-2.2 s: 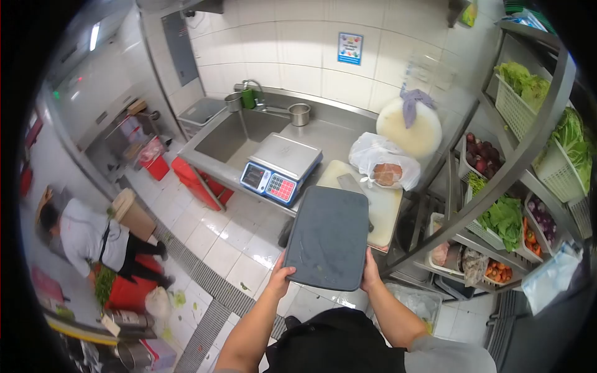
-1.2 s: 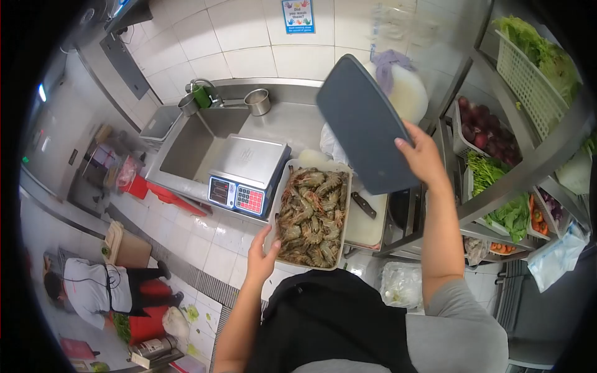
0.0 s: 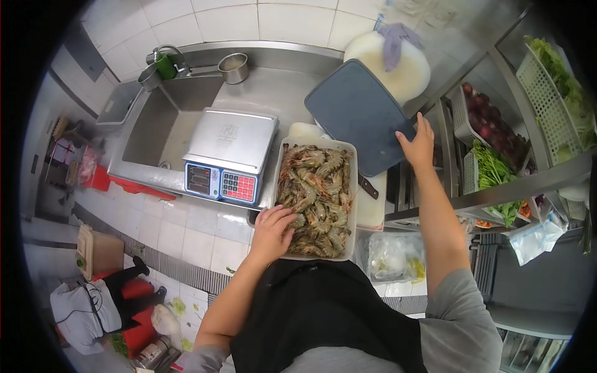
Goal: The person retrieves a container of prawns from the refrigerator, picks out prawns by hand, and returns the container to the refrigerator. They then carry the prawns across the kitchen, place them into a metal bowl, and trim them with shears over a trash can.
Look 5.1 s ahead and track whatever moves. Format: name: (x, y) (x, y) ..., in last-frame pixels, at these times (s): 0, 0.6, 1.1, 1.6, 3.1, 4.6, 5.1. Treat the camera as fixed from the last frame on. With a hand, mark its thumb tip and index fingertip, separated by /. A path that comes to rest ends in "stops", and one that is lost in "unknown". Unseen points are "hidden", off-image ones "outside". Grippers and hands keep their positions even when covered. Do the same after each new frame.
left hand: (291, 229)/(293, 215) (309, 235)/(317, 224) (292, 210)/(291, 199) (310, 205)/(310, 193) (298, 208)/(303, 198) (287, 215)/(287, 205) (290, 198)/(289, 186)
right hand: (402, 132)/(421, 112) (348, 203)/(349, 189) (340, 221)/(335, 205) (347, 193)/(351, 176) (349, 220)/(340, 199) (333, 224)/(323, 215) (338, 223)/(333, 206)

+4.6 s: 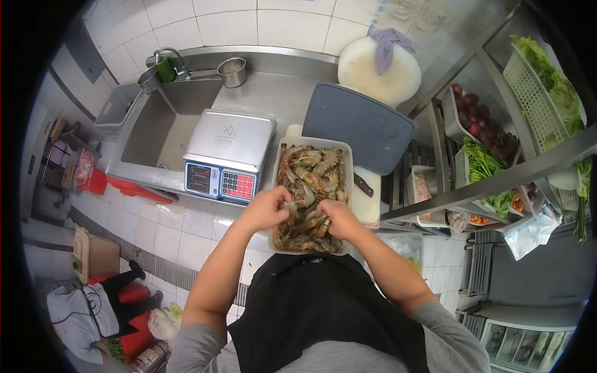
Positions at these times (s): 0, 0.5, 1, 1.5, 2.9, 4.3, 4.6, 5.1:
handful of raw prawns: hidden hidden hidden hidden hidden (361, 195) (368, 203) (330, 205)
left hand: (286, 210)/(286, 200) (289, 194)/(288, 183) (296, 203)/(297, 192) (295, 206)/(297, 194) (317, 217)/(321, 211) (305, 213)/(311, 203) (307, 215)/(305, 206) (304, 193)/(304, 194)
right hand: (330, 220)/(321, 211) (336, 218)/(330, 202) (334, 219)/(331, 208) (336, 220)/(331, 206) (329, 232)/(326, 219) (361, 197)/(363, 191) (373, 205)/(374, 199) (334, 213)/(333, 195)

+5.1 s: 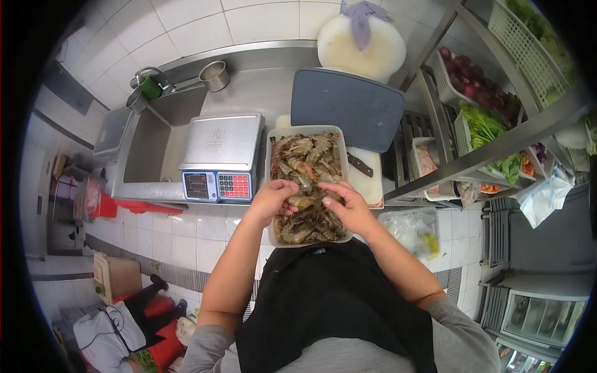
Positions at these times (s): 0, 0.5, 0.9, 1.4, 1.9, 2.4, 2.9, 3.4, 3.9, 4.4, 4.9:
handful of raw prawns: (322, 193) (320, 189) (348, 172) (338, 192) (319, 207) (372, 187) (369, 203) (367, 188) (366, 200) (336, 204) (374, 192)
left hand: (295, 184)/(296, 185) (281, 178)/(282, 176) (288, 209)/(293, 204) (294, 212)/(298, 202) (308, 213)/(311, 201) (320, 202)/(323, 191) (304, 207)/(304, 199) (325, 208)/(330, 193) (327, 225)/(329, 212) (338, 206)/(336, 193) (324, 217)/(335, 211)
right hand: (327, 200)/(324, 181) (321, 196)/(321, 183) (346, 177)/(347, 158) (343, 196)/(342, 176) (321, 198)/(317, 194) (383, 171)/(374, 165) (373, 190)/(370, 179) (369, 171)/(367, 163) (368, 188)/(367, 175) (341, 177)/(330, 175) (379, 178)/(377, 164)

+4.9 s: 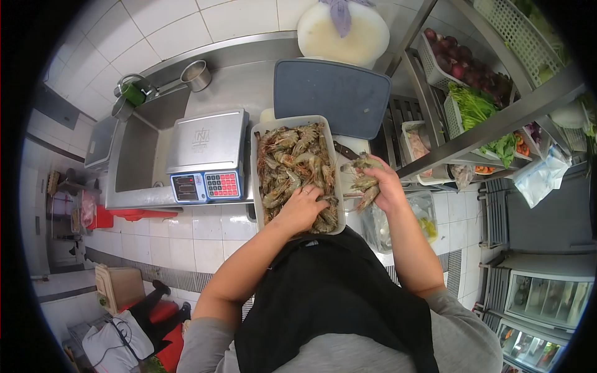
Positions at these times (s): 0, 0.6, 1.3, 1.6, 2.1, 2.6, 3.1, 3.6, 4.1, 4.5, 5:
handful of raw prawns: (363, 181) (357, 192) (331, 197) (336, 201) (347, 191) (356, 194) (332, 202) (327, 202) (333, 200) (365, 184) (381, 200)
left hand: (314, 209)/(325, 202) (311, 208)/(318, 194) (321, 188)/(318, 174) (316, 204)/(314, 193) (314, 216)/(319, 207) (313, 199)/(315, 189) (314, 206)/(313, 184) (320, 194)/(323, 183) (314, 188)/(319, 172) (304, 222)/(312, 212) (282, 221)/(286, 213)
right hand: (367, 166)/(365, 151) (356, 184)/(353, 166) (322, 181)/(313, 175) (337, 190)/(326, 175) (347, 181)/(342, 161) (355, 187)/(353, 166) (328, 198)/(323, 177) (324, 180)/(321, 169) (329, 185)/(321, 170) (373, 170)/(360, 151) (389, 189)/(371, 163)

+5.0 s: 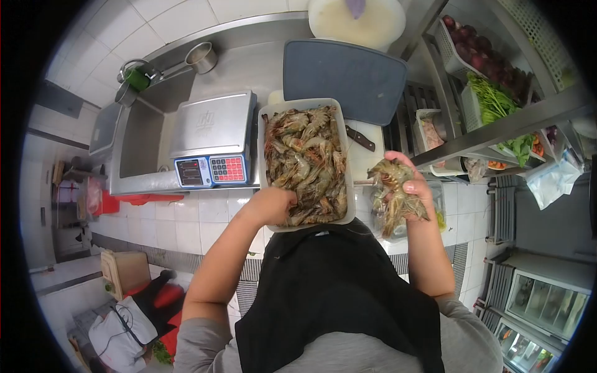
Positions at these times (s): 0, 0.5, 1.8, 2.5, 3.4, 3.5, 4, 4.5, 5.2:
handful of raw prawns: (396, 193) (400, 184) (417, 185) (361, 189) (350, 185) (354, 187) (355, 189) (335, 186) (331, 186)
left hand: (290, 208)/(294, 200) (314, 210)/(316, 200) (333, 205)/(338, 197) (313, 193)/(314, 175) (346, 187)/(353, 169) (350, 190)/(358, 172) (348, 193)/(353, 177) (332, 188)/(321, 160) (317, 185)/(317, 162)
right hand: (405, 181)/(386, 152) (418, 169)/(401, 136) (431, 174)/(418, 145) (363, 176)/(363, 152) (362, 159)/(346, 152) (360, 162)/(345, 156) (357, 167)/(343, 157) (335, 167)/(334, 155) (352, 167)/(340, 152)

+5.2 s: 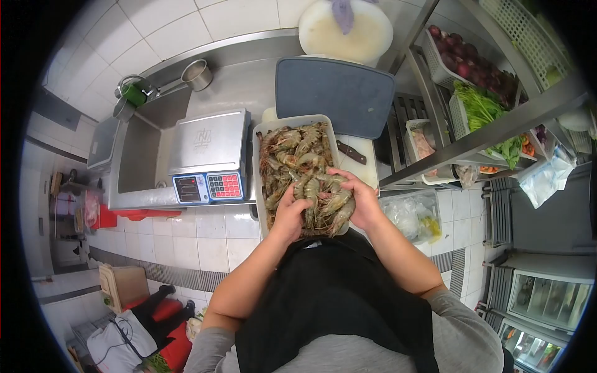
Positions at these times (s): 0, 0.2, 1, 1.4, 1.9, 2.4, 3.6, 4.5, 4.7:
handful of raw prawns: (324, 200) (324, 199) (348, 188) (346, 195) (345, 195) (327, 200) (358, 198) (401, 198) (416, 214)
left hand: (311, 200)/(310, 178) (311, 195)/(305, 173) (346, 212)/(349, 185) (279, 183)/(281, 173) (256, 160)/(265, 156) (307, 169)/(307, 165) (278, 178)/(277, 170) (269, 114)/(263, 99) (282, 90)/(267, 72)
right hand: (343, 181)/(331, 168) (344, 183)/(331, 171) (362, 181)/(343, 165) (364, 181)/(345, 165) (362, 179)/(344, 164) (339, 186)/(327, 171) (375, 184)/(356, 170) (419, 190)/(403, 175) (434, 207)/(422, 190)

